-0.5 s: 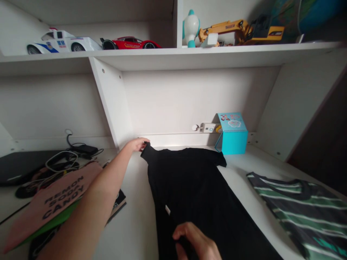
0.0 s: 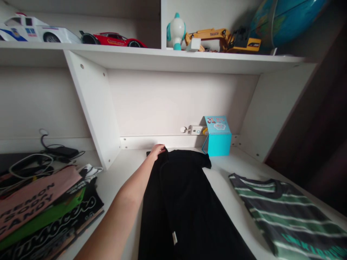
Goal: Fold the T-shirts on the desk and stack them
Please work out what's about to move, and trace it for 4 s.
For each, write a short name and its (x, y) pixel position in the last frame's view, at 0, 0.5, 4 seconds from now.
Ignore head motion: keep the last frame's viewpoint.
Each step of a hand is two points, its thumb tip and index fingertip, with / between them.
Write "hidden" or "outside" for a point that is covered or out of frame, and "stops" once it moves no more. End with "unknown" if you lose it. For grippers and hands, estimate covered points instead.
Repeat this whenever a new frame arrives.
black T-shirt with colorful round print: (184, 202) (177, 192) (177, 192)
left hand: (165, 145)/(164, 145) (167, 167)/(167, 162) (188, 161)/(183, 153)

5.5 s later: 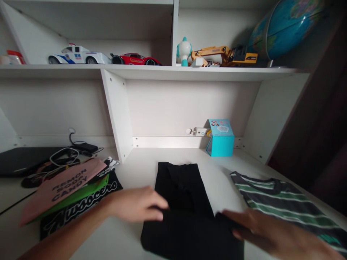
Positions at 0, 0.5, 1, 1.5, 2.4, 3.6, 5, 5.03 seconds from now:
black T-shirt with colorful round print: (185, 209) (180, 191) (181, 189) (184, 146) (182, 198) (208, 193) (295, 204) (294, 204)
left hand: (161, 217)/(162, 226) (166, 164)/(168, 164) (164, 165)/(164, 162) (161, 137)/(161, 136) (170, 181)/(171, 184) (190, 181)/(186, 173) (266, 190)/(251, 170) (266, 191)/(250, 171)
right hand: (239, 231)/(222, 211) (192, 165)/(188, 164) (191, 164)/(192, 163) (206, 139)/(206, 135) (196, 214)/(191, 214) (244, 203)/(239, 200) (327, 203)/(309, 186) (327, 203)/(309, 187)

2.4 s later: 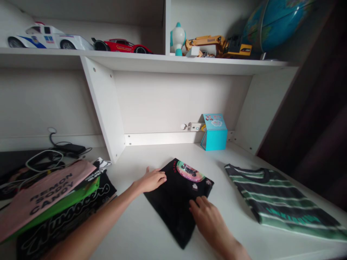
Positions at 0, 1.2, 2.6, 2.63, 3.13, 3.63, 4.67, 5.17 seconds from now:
black T-shirt with colorful round print: (179, 195) (205, 188) (283, 191) (282, 191) (277, 194) (270, 193) (262, 188) (262, 188)
left hand: (166, 180)/(168, 183) (187, 178)/(182, 169) (259, 181)/(244, 163) (259, 182)/(244, 164) (244, 170)/(239, 163) (239, 169)/(237, 158) outside/(290, 215) (223, 239)/(226, 213)
right hand: (194, 211)/(190, 211) (239, 195)/(234, 193) (310, 188)/(295, 174) (310, 189)/(294, 175) (293, 182)/(283, 177) (284, 177)/(277, 166) (278, 191)/(266, 181) unknown

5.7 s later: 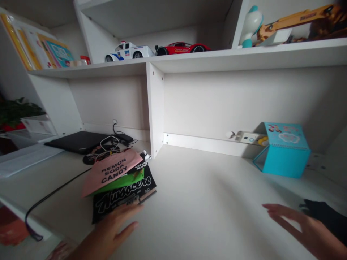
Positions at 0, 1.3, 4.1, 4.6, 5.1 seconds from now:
white T-shirt with black stripes: (145, 157) (145, 156) (248, 167) (228, 215) (228, 215)
pink REMON SODA CANDY T-shirt: (114, 170) (114, 170) (114, 170) (122, 176) (129, 181)
left hand: (137, 225)/(146, 209) (142, 167)/(148, 164) (192, 175)/(196, 176) unknown
right hand: (259, 215)/(253, 207) (171, 204)/(166, 205) outside outside/(270, 237) (245, 240)/(242, 216)

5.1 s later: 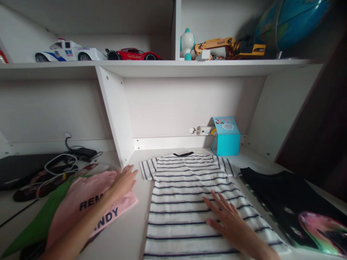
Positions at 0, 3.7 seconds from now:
white T-shirt with black stripes: (192, 204) (206, 203)
left hand: (137, 180)/(140, 173) (179, 166)/(180, 160)
right hand: (207, 219)/(204, 199) (221, 156)/(224, 155)

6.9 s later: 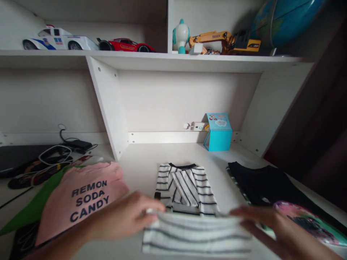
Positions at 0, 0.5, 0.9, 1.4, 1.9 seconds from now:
white T-shirt with black stripes: (187, 206) (185, 187) (185, 190) (196, 176) (189, 197)
left hand: (157, 215)/(163, 219) (166, 164)/(165, 164) (164, 167)/(163, 164) (160, 155)/(166, 152) (171, 220)/(174, 220)

